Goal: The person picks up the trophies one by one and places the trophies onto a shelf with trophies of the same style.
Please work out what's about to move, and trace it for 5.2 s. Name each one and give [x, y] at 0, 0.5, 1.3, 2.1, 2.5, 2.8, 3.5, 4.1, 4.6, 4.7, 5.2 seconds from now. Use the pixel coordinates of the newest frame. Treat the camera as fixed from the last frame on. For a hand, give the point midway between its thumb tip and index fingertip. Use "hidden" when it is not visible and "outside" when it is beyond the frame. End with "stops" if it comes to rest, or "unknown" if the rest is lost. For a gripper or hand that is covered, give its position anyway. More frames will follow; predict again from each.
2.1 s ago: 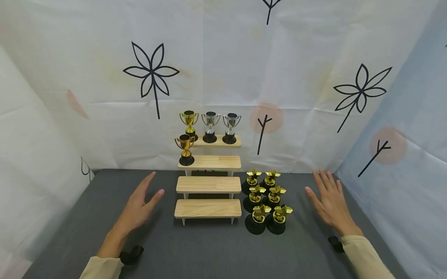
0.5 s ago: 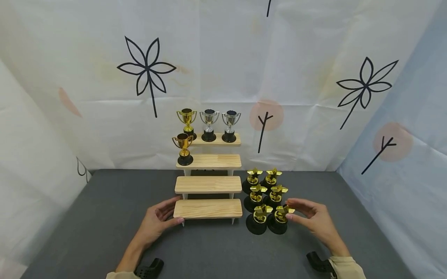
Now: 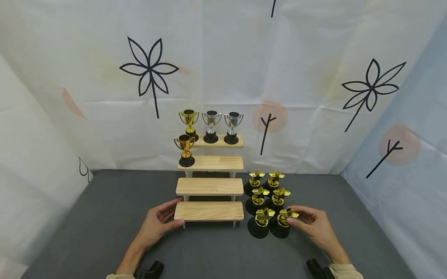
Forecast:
gold star trophy with black base: [283, 222] [289, 221] [291, 204] [230, 171] [217, 156] [211, 154] [208, 152] stops
right hand: [288, 215] [295, 213] [298, 194] [229, 160] [215, 143] [209, 142] [206, 139] [207, 139] [222, 143] [226, 147] [250, 176]

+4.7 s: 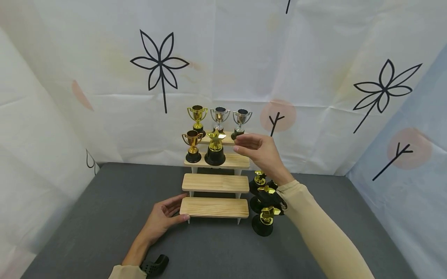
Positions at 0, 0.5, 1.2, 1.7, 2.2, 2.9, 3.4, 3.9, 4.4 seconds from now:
gold star trophy with black base: [265, 221] [265, 221] [265, 221] [265, 221] [265, 221] [266, 220] [269, 211] [262, 193] [252, 168]
right hand: [234, 144] [257, 175] [273, 203] [270, 209] [270, 213] [273, 212] [277, 202] [269, 183] [255, 157]

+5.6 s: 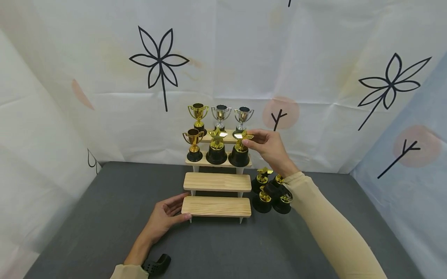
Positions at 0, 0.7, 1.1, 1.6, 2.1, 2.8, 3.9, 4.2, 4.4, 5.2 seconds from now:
right hand: [243, 137] [242, 138] [249, 140] [263, 152] [278, 172] [299, 183] [289, 190] stops

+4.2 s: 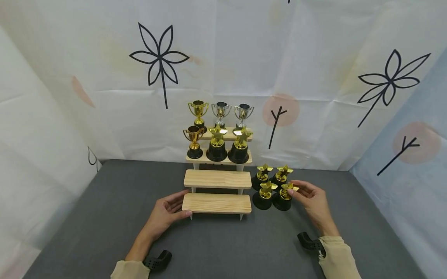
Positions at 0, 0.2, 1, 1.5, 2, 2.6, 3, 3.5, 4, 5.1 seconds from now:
gold star trophy with black base: [284, 197] [285, 197] [285, 197] [292, 194] [296, 191] [285, 194] [271, 196] [241, 186] [220, 177] [197, 170]
right hand: [289, 187] [289, 188] [290, 189] [299, 185] [304, 182] [295, 186] [281, 187] [246, 177] [221, 166] [195, 159]

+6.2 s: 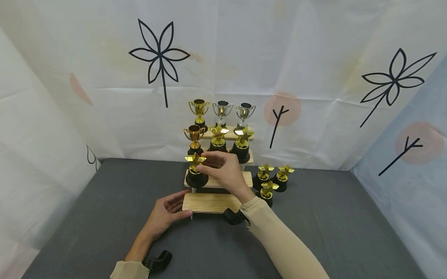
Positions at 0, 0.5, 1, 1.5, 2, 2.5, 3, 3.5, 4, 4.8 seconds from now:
right hand: [198, 162] [207, 169] [227, 177] [255, 181] [277, 178] [273, 181] [269, 186] [270, 186] [278, 182] [277, 184]

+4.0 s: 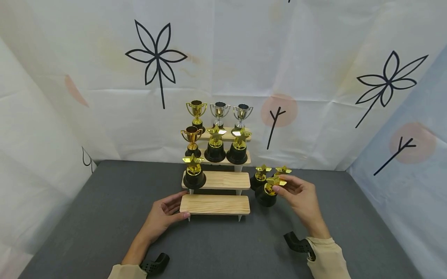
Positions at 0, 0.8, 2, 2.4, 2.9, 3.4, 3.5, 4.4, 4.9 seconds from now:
gold star trophy with black base: [270, 191] [268, 193] [223, 175] [220, 172] stops
right hand: [275, 183] [275, 184] [224, 164] [219, 161] [218, 161] [217, 161] [218, 160] [245, 168] [269, 168]

